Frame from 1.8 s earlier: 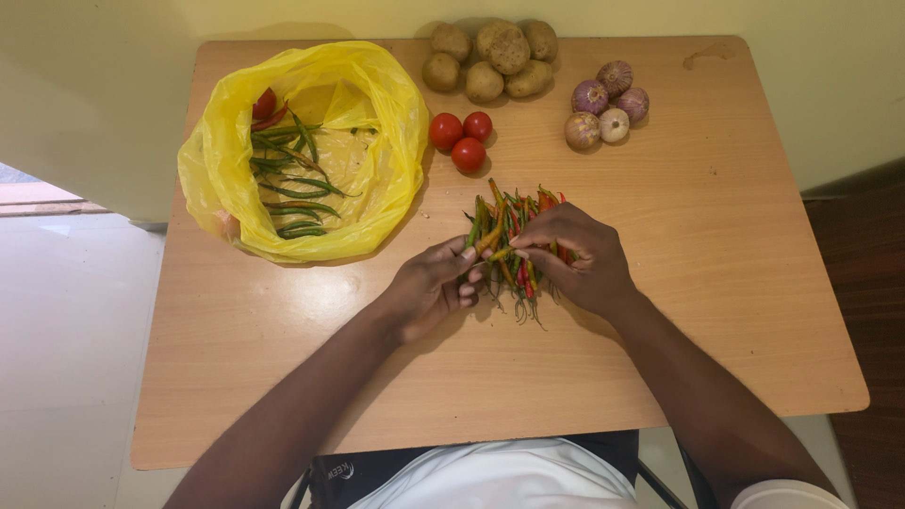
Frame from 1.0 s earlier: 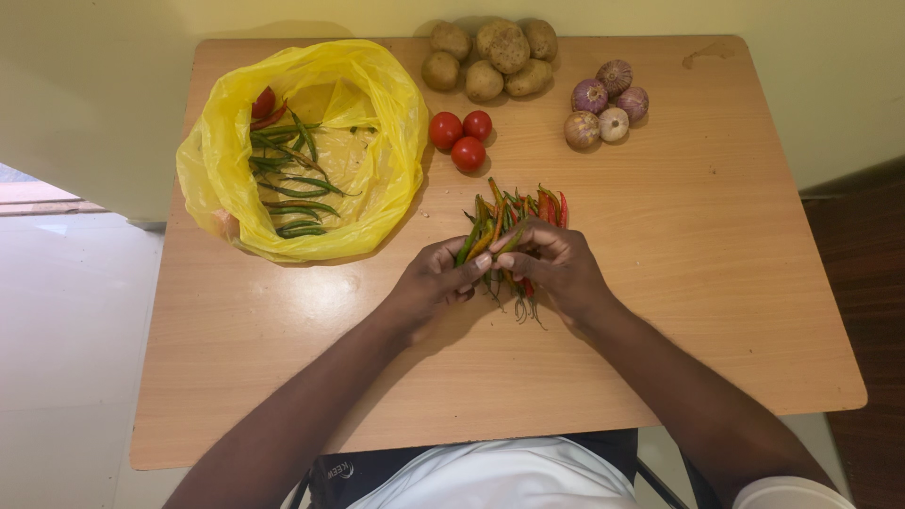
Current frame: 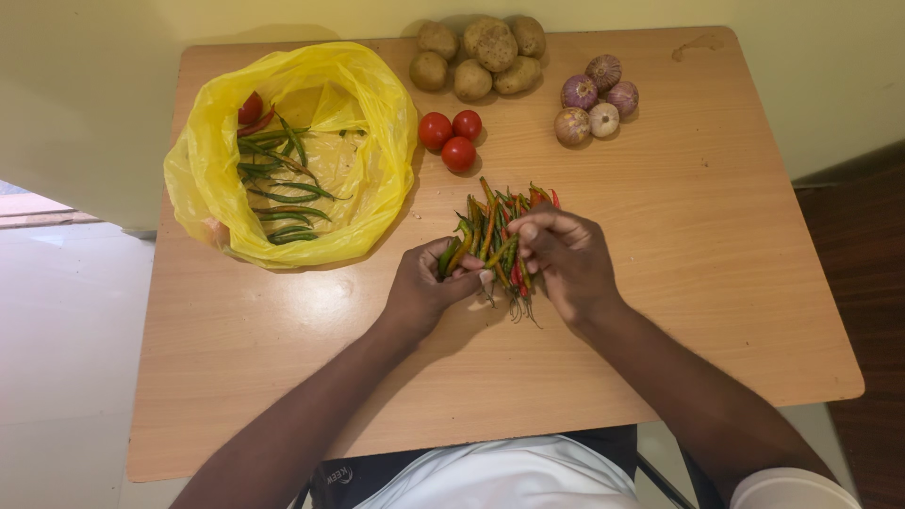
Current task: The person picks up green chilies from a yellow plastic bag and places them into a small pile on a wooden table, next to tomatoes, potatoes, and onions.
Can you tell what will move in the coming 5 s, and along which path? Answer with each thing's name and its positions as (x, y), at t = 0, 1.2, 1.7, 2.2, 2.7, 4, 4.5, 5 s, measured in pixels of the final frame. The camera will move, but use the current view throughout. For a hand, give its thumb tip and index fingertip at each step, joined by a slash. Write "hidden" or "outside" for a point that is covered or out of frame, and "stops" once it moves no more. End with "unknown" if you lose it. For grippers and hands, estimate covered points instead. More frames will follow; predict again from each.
orange-yellow chili: (460, 252) (464, 252) (463, 249) (458, 222) (505, 240) (511, 240) (508, 245) (502, 253)
thick green chili: (447, 256) (449, 259) (447, 256) (444, 222) (480, 241) (463, 258) (466, 264) (458, 263)
left hand: (487, 277)/(476, 269) (486, 275)/(481, 271) (481, 268)/(479, 265) (451, 240)/(471, 234) (480, 263)/(501, 263) (488, 276)/(483, 272) (491, 282)/(481, 274) (485, 281)/(466, 278)
right hand: (518, 232)/(510, 232) (507, 248)/(500, 244) (514, 242)/(506, 233) (515, 233)/(525, 201) (504, 246)/(496, 247) (520, 231)/(502, 236) (513, 247)/(502, 246) (509, 242)/(505, 234)

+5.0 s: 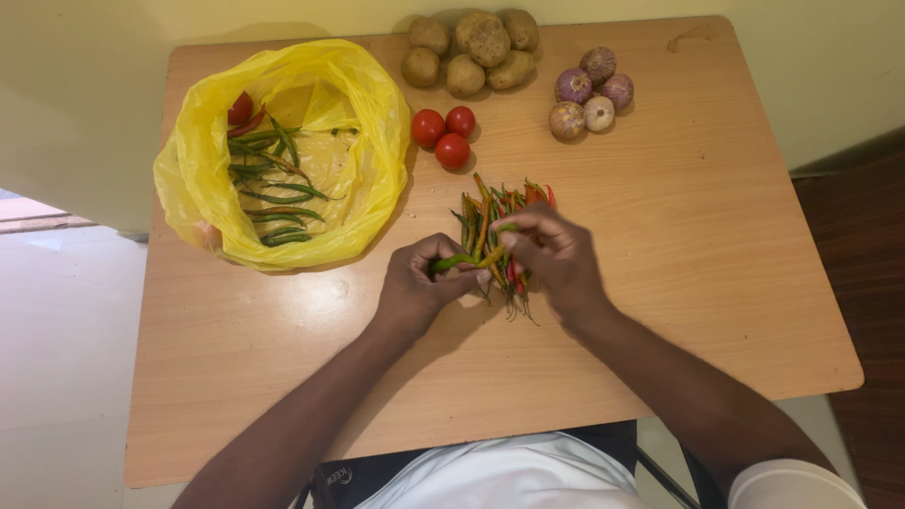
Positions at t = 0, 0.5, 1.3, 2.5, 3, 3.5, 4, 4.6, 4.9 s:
orange-yellow chili: (498, 250) (500, 252) (513, 240) (492, 240) hidden hidden hidden hidden hidden
thick green chili: (454, 262) (455, 264) (461, 257) (473, 225) (511, 228) (505, 227) (508, 231) (504, 238) (506, 240)
left hand: (481, 279)/(462, 277) (478, 276)/(469, 273) (479, 267)/(483, 271) (463, 252)/(466, 233) (475, 261)/(486, 250) (476, 271)/(483, 271) (473, 271)/(472, 267) (474, 270)/(482, 266) (475, 274)/(480, 268)
right hand: (505, 239)/(501, 232) (510, 237)/(503, 235) (499, 253)/(486, 246) (502, 245)/(497, 232) (510, 239)/(501, 230) (490, 261)/(480, 257) (483, 264)/(474, 256) (509, 241)/(504, 235) (515, 237)/(508, 232)

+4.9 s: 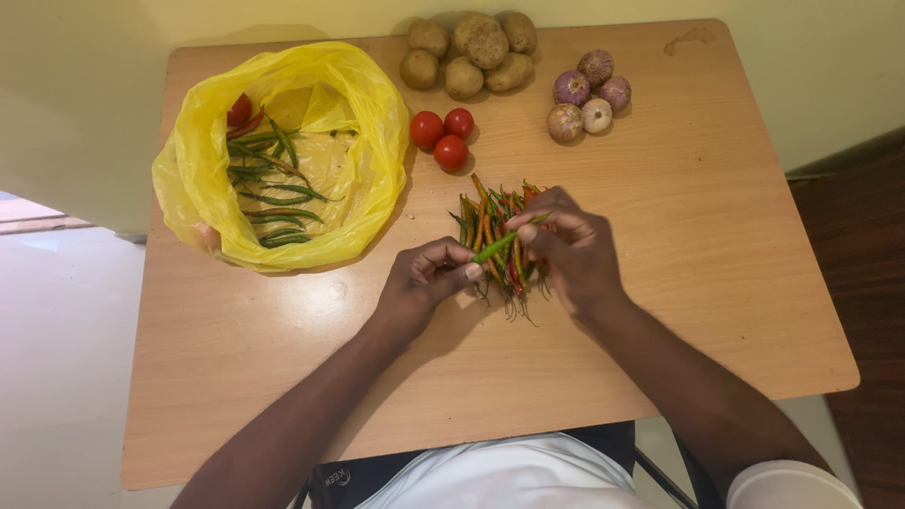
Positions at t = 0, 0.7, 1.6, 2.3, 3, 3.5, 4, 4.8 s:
thick green chili: (506, 239) (523, 234) (502, 239) (520, 211) (506, 234) stops
bunch of green chilies: (256, 150) (256, 150) (256, 150) (256, 150) (256, 150) (256, 150) (269, 153) (249, 124)
left hand: (475, 273)/(481, 267) (476, 276)/(485, 269) (483, 280)/(469, 273) (472, 263)/(462, 254) (406, 208)/(396, 199) (230, 164)/(228, 140) (259, 178)/(258, 149) (280, 133)/(282, 127)
right hand: (516, 236)/(508, 232) (497, 260)/(490, 249) (508, 237)/(502, 238) (508, 235)/(508, 214) (526, 215)/(524, 216) (529, 216)/(524, 213) (527, 222)/(521, 218) (517, 228)/(515, 224)

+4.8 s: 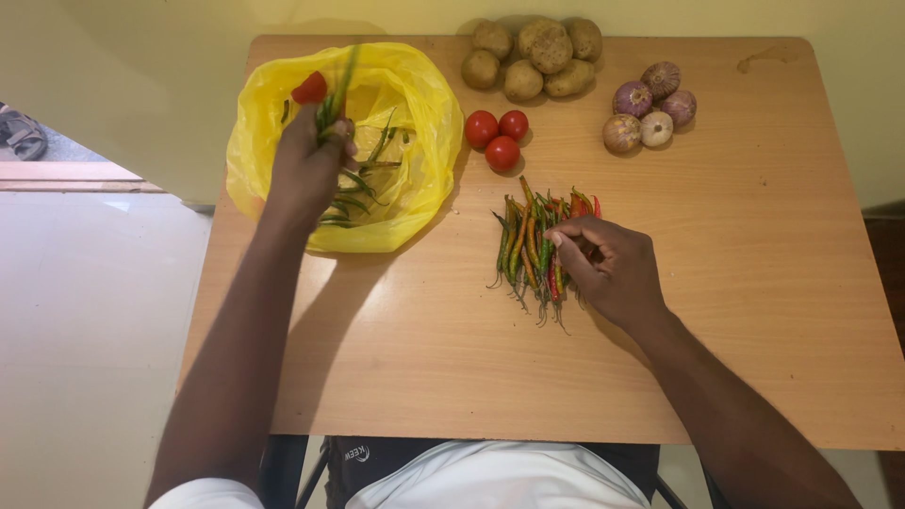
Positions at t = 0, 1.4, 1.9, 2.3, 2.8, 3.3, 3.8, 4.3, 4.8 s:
long red chili: hidden (542, 277) (565, 257) (551, 252) (555, 247) (557, 246) (556, 241) (569, 244) (559, 236)
long light-green chili: (344, 82) (479, 209) (515, 241) (506, 241) (498, 236) (495, 242) (497, 245) (497, 251) (485, 238)
bunch of green chilies: (327, 116) (466, 261) (493, 279) (482, 272) (474, 268) (474, 273) (472, 274) stops
left hand: (344, 127)/(346, 122) (486, 249)/(493, 261) (511, 269)/(528, 284) (510, 275)/(521, 273) (508, 274)/(510, 274) (508, 272)/(504, 276) (513, 284)/(500, 276) (509, 279)/(497, 278) (492, 259)/(503, 271)
right hand: (557, 240)/(555, 236) (557, 251)/(540, 248) (573, 250)/(568, 233) (527, 281)/(522, 266) (542, 258)/(530, 251) (568, 238)/(549, 241) (559, 242)/(535, 243) (531, 261)/(521, 257) (554, 247)/(542, 233)

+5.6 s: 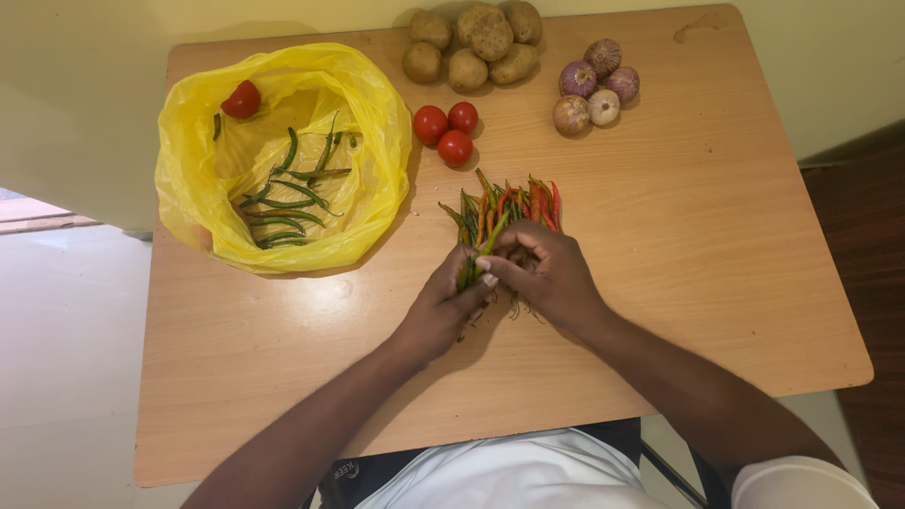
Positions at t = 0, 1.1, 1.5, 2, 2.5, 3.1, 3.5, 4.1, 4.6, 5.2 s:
long light-green chili: (492, 238) (523, 228) (526, 225) (521, 239) (555, 189) (491, 197) stops
curved green chili: hidden (457, 256) (452, 254) (448, 257) (454, 245) (479, 256) (492, 248) (500, 229) (520, 234) (502, 239)
bunch of green chilies: (467, 274) (435, 266) (434, 265) (432, 266) (430, 257) (451, 273) (438, 261) (406, 245) (443, 266) (437, 264)
left hand: (493, 279)/(487, 276) (481, 267)/(477, 269) (485, 272)/(471, 267) (490, 277)/(470, 271) (462, 246)/(471, 249) (478, 264)/(498, 270) (465, 254)/(477, 254) (429, 228)/(458, 234) (489, 272)/(500, 274) (490, 286)/(482, 280)
right hand: (486, 264)/(494, 260) (507, 242)/(498, 240) (502, 252)/(488, 249) (528, 226)/(515, 230) (527, 228)/(534, 192) (499, 254)/(492, 242) (501, 263)/(505, 243) (519, 241)/(519, 223) (513, 246)/(503, 231) (500, 255)/(498, 257)

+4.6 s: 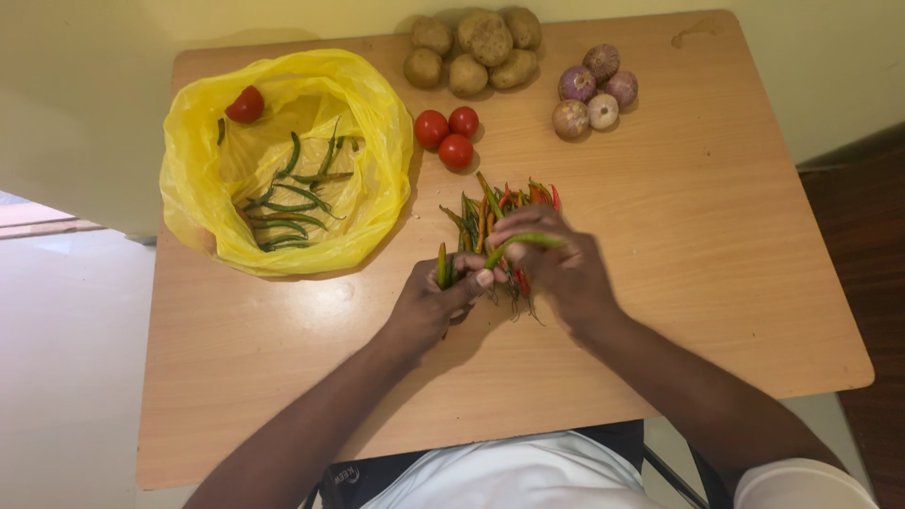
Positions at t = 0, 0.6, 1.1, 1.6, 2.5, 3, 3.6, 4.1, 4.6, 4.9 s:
curved green chili: (520, 239) (502, 244) (472, 248) (502, 234) hidden hidden hidden hidden hidden hidden
short green chili: hidden hidden hidden hidden hidden (489, 236) (509, 241) (536, 224) (502, 242) hidden
bunch of green chilies: (444, 270) (437, 268) (436, 269) (425, 264) (428, 259) (434, 262) (442, 269) (440, 266) (425, 261) (449, 267)
left hand: (489, 276)/(500, 278) (490, 291)/(482, 284) (484, 289)/(473, 288) (439, 236)/(468, 243) (453, 245)/(479, 245) (478, 268)/(480, 270) (486, 277)/(484, 276) (472, 264)/(493, 272) (426, 232)/(465, 222) (469, 259)/(513, 234)
right hand: (513, 250)/(503, 236) (500, 259)/(498, 262) (486, 274)/(477, 262) (514, 240)/(516, 210) (512, 254)/(502, 233) (508, 257)/(503, 231) (508, 246)/(503, 248) (504, 247)/(501, 245) (508, 248)/(512, 230) (472, 297)/(475, 272)

